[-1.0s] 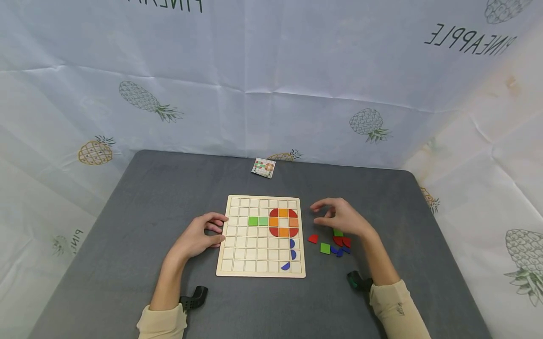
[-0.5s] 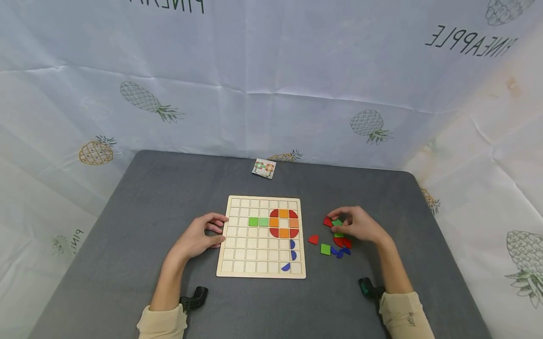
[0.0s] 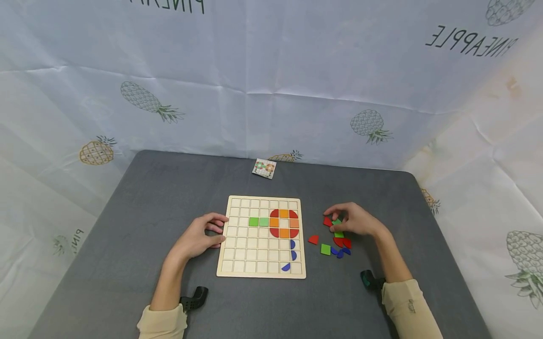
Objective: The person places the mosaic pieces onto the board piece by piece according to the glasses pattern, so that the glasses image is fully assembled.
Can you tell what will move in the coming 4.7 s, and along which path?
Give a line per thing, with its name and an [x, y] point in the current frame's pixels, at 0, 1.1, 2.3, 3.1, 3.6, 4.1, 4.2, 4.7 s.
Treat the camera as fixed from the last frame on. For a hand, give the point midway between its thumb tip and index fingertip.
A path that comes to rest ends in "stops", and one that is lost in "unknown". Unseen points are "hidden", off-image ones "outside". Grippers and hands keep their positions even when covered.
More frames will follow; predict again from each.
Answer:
red quarter-circle mosaic piece: [327, 221] [324, 217] [259, 212] [253, 213] stops
right hand: [329, 226] [326, 222] [258, 214] [252, 214] [269, 216] [308, 218] [315, 218] [333, 222]

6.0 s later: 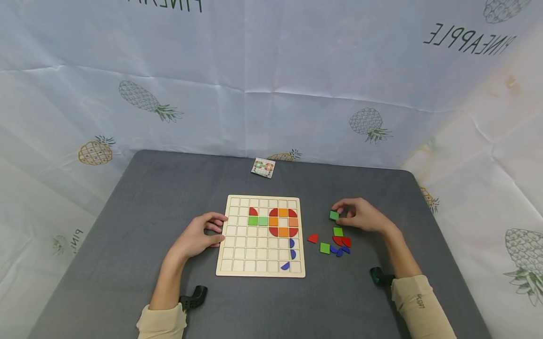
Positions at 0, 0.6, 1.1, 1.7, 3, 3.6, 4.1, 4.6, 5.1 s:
green square mosaic piece: [334, 216] [309, 208] [282, 207] [250, 210] [243, 211] stops
right hand: [336, 219] [309, 212] [280, 210] [248, 213] [252, 212] [295, 220] [312, 240] stops

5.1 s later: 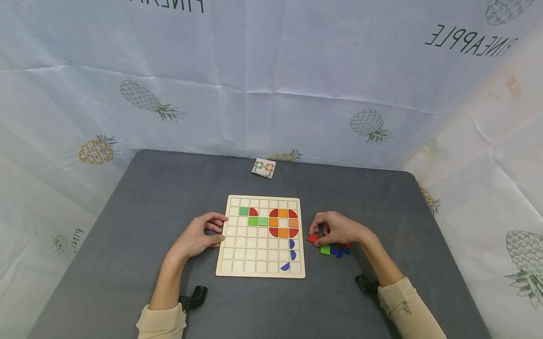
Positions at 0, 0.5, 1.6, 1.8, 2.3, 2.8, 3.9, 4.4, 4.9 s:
red quarter-circle mosaic piece: [313, 238] [303, 226] [239, 209] [235, 209] stops
right hand: [314, 244] [301, 231] [237, 213] [233, 214] [232, 215] [233, 214] [289, 218] [326, 228] [338, 231]

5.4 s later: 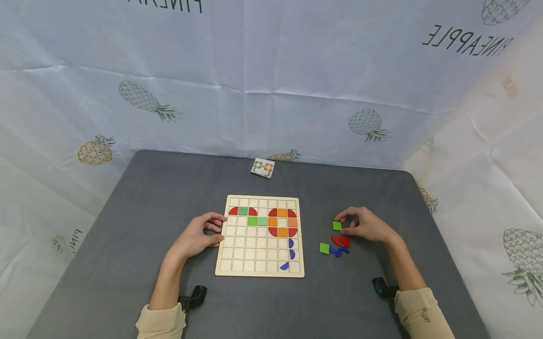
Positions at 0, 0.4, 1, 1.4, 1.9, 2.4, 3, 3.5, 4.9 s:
green square mosaic piece: [337, 226] [335, 225] [318, 217] [292, 212] [258, 213] [236, 218] [232, 220] stops
right hand: [340, 230] [338, 229] [319, 221] [292, 215] [257, 216] [236, 221] [231, 223] [239, 222] [331, 238]

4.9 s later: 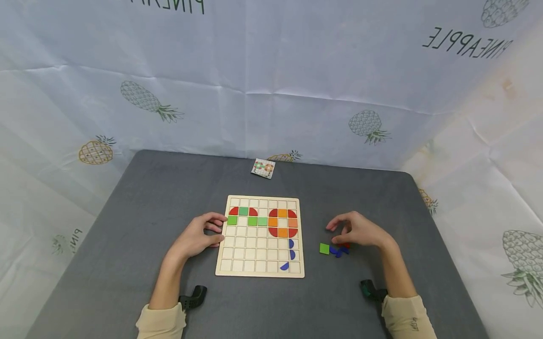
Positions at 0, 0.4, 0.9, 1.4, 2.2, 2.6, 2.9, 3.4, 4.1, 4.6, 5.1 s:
red quarter-circle mosaic piece: [346, 245] [346, 245] [346, 241] [347, 239] [313, 227] [289, 222] [263, 224] [237, 228] [231, 229] stops
right hand: [331, 238] [345, 244] [348, 245] [348, 244] [312, 232] [285, 226] [260, 227] [234, 233] [227, 234] [231, 235] [258, 234]

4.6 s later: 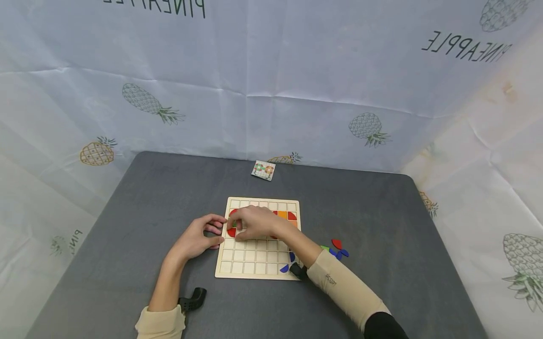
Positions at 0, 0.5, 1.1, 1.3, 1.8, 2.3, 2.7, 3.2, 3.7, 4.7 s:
green square mosaic piece: [325, 248] [325, 248] [325, 248] [325, 248] [325, 251] [318, 252] [299, 252] [283, 254] [261, 236] [243, 232]
right hand: [230, 237] [257, 236] [304, 244] [314, 248] [322, 256] [317, 255] [296, 258] [280, 259] [258, 241] [240, 235]

